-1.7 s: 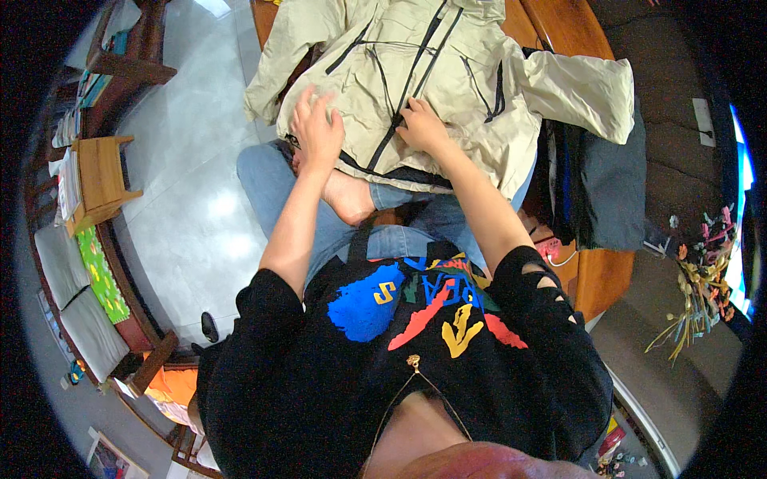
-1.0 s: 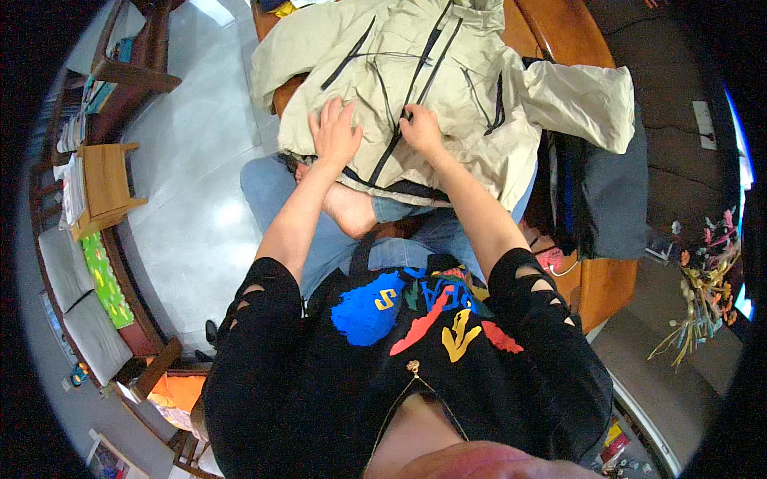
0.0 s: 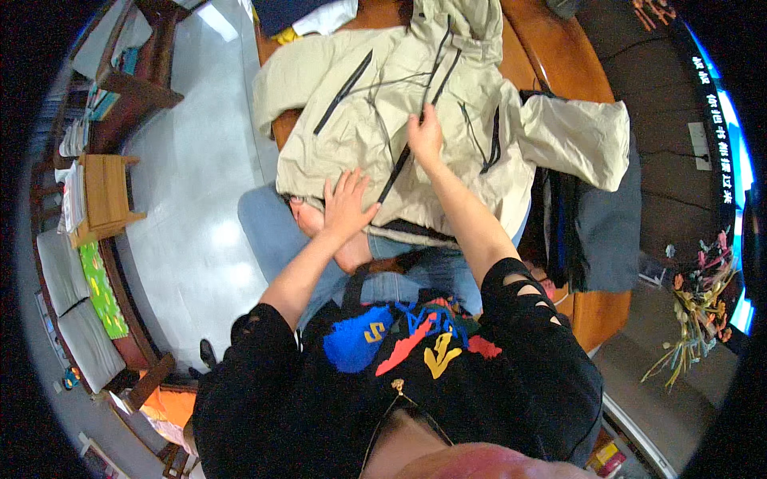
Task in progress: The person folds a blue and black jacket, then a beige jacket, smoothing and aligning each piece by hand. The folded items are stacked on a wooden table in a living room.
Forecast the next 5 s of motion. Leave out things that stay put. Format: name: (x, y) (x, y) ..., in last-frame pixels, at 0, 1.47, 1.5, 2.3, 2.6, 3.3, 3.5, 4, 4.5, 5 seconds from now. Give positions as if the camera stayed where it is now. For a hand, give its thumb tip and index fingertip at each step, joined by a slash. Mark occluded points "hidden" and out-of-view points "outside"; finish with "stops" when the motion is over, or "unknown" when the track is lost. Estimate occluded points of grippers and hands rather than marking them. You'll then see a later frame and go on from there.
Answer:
beige hooded jacket: (410, 125) (419, 145) (417, 144) (413, 151) (413, 150) (416, 142) stops
left hand: (376, 204)/(366, 175) (354, 191)/(357, 194) (354, 201)/(358, 207) (370, 199)/(374, 203) (375, 201)/(380, 205) (365, 200)/(372, 212) (365, 203)/(373, 204) (374, 203)/(376, 202) stops
right hand: (414, 117)/(421, 105) (382, 215)/(386, 210) (382, 216)/(385, 211) (392, 207)/(391, 200) (381, 204)/(385, 203) (383, 197)/(389, 195) (385, 195)/(388, 194) (393, 186)/(393, 185) stops

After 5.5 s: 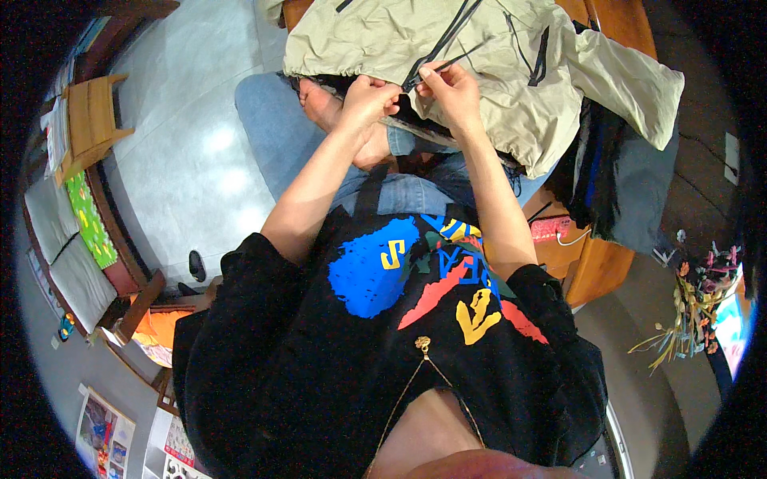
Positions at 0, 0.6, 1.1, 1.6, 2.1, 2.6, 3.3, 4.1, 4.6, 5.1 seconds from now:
left hand: (400, 88)/(392, 89) (410, 82)/(410, 57) (420, 59)/(426, 84) (404, 70)/(407, 94) (388, 61)/(385, 67) (407, 85)/(393, 80) (405, 88)/(400, 83) (411, 74)/(401, 94) (411, 84)/(405, 108) (393, 98)/(381, 121)
right hand: (423, 69)/(422, 69) (454, 57)/(448, 57) (431, 64)/(430, 60) (419, 75)/(420, 73) (422, 81)/(418, 75) (425, 78)/(422, 72) (424, 81)/(421, 74) (420, 88)/(424, 85) (438, 64)/(445, 63) (464, 25)/(468, 24)

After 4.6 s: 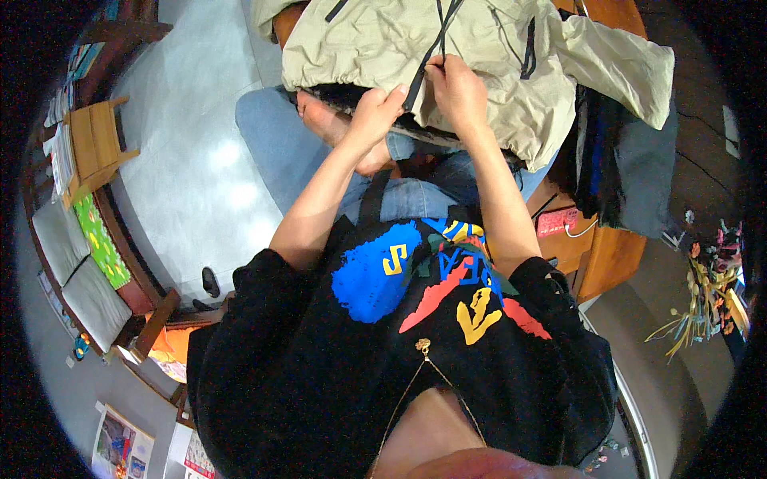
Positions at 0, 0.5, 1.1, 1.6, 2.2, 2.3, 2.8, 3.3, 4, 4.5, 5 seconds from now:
beige hooded jacket: (443, 29) (444, 24) (442, 25) (441, 28) (451, 24) (450, 22) (444, 74) (444, 72) (440, 66) stops
left hand: (404, 88)/(401, 113) (388, 103)/(379, 128) (383, 117)/(373, 142) (361, 117)/(364, 128) (310, 55)/(303, 56) (303, 53)/(306, 51) (302, 123)/(296, 109) (304, 138)/(307, 110) (299, 86)/(320, 78) (328, 108)/(319, 74) (340, 96)/(326, 69)
right hand: (429, 66)/(436, 64) (451, 24)/(456, 23) outside outside (539, 131)/(561, 122) (559, 128)/(577, 109) (556, 191)/(563, 181) (560, 208)/(585, 166) (583, 147)/(601, 137) (338, 111)/(349, 99) (362, 85)/(356, 91)

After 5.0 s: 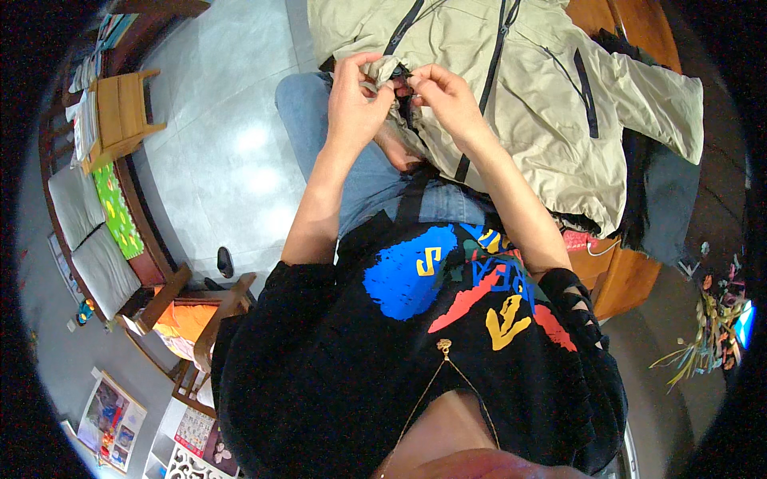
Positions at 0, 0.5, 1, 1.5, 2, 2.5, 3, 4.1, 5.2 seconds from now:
left hand: (389, 87)/(377, 59) (382, 75)/(389, 73) (367, 74)/(374, 63) (381, 78)/(387, 69) (374, 77)/(378, 68) (390, 77)/(392, 79) (392, 82)/(394, 80) (390, 77)/(396, 77) (330, 95)/(334, 93)
right hand: (412, 80)/(405, 84) (423, 71)/(408, 78) (400, 103)/(395, 101) (411, 84)/(406, 85) (422, 81)/(418, 80) (431, 77)/(423, 79) (411, 90)/(408, 87) (439, 80)/(445, 102) (408, 122)/(401, 139)

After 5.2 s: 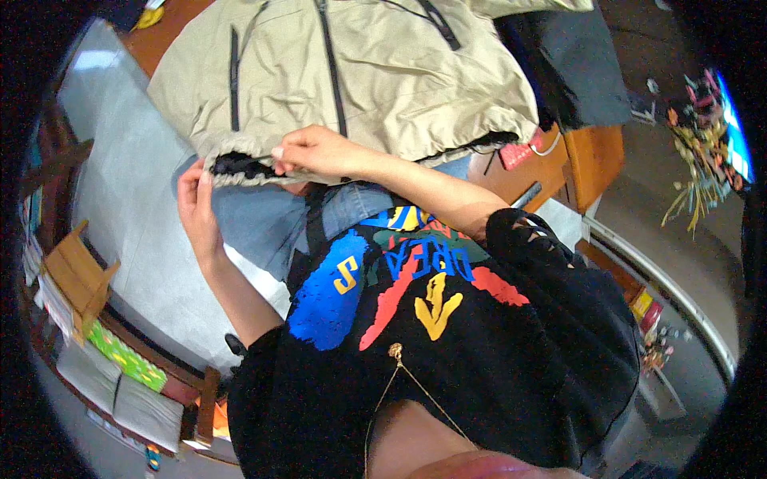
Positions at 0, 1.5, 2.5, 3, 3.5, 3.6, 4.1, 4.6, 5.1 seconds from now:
beige hooded jacket: (333, 57) (328, 44) (322, 48) (321, 46) (321, 46) (321, 46) (320, 46) (317, 40) (328, 63)
left hand: (203, 174)/(206, 169) (407, 43)/(422, 38) (425, 65)/(414, 58) (406, 46)/(415, 54) (386, 40)/(401, 51) (384, 40)/(398, 51) (368, 36)/(391, 49) (330, 31)/(370, 47) (294, 144)/(285, 125)
right hand: (273, 156)/(280, 172) (469, 72)/(461, 68) (458, 73)/(456, 69) (459, 68)/(452, 66) (458, 74)/(454, 69) (459, 75)/(456, 70) (460, 74)/(459, 70) (462, 78)/(465, 74) (478, 105)/(481, 93)

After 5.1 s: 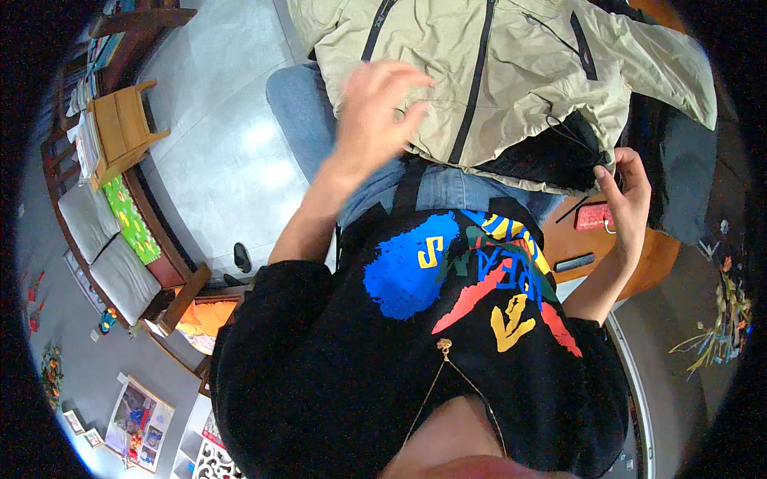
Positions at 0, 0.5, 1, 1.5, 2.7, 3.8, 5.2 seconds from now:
beige hooded jacket: (484, 50) (474, 58) (475, 43) (484, 35) (481, 42) (475, 40) (479, 35)
left hand: (424, 107)/(425, 85) (316, 129)/(313, 114) (288, 51)/(297, 47) (268, 40)/(286, 32) (388, 36)/(398, 21) (396, 38)/(401, 22) outside
right hand: (598, 168)/(606, 159) (608, 218)/(612, 210) (530, 104)/(524, 84) (409, 81)/(409, 49) (494, 34)/(515, 13) (513, 35)/(495, 14) (568, 14)/(579, 4)

